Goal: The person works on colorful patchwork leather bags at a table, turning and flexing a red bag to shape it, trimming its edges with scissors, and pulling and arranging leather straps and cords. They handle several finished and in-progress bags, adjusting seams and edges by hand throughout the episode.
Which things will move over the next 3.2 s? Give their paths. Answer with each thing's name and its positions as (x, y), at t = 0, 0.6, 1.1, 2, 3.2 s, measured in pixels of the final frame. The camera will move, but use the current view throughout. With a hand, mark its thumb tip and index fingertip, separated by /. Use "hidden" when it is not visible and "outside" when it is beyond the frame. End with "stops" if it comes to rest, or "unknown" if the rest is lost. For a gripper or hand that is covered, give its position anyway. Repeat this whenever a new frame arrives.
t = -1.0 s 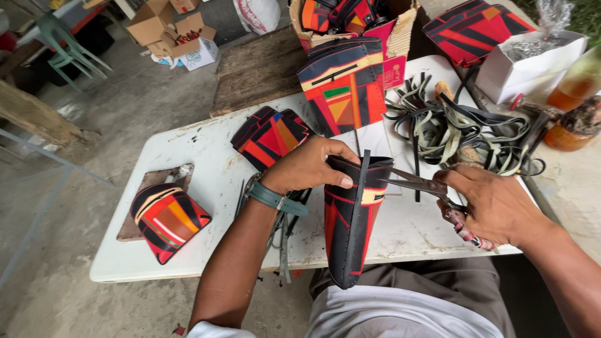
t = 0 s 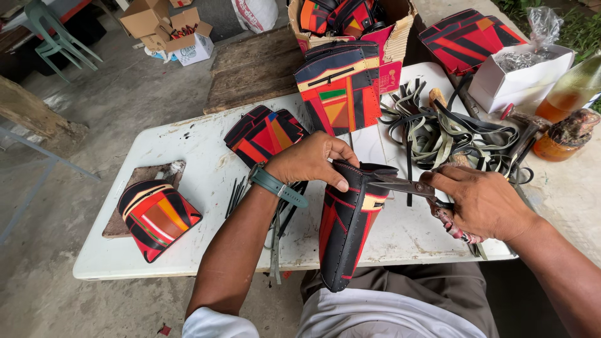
red and black patchwork leather bag: (349, 223) (348, 222) (326, 230) outside outside
scissors with wrapped handles: (427, 194) (433, 196) (406, 200) (390, 201) (390, 201)
left hand: (344, 190)/(356, 169) (340, 188)/(352, 168) (323, 190)/(315, 196) outside outside
right hand: (437, 207)/(421, 178) (437, 204)/(430, 183) (406, 216)/(414, 196) outside outside

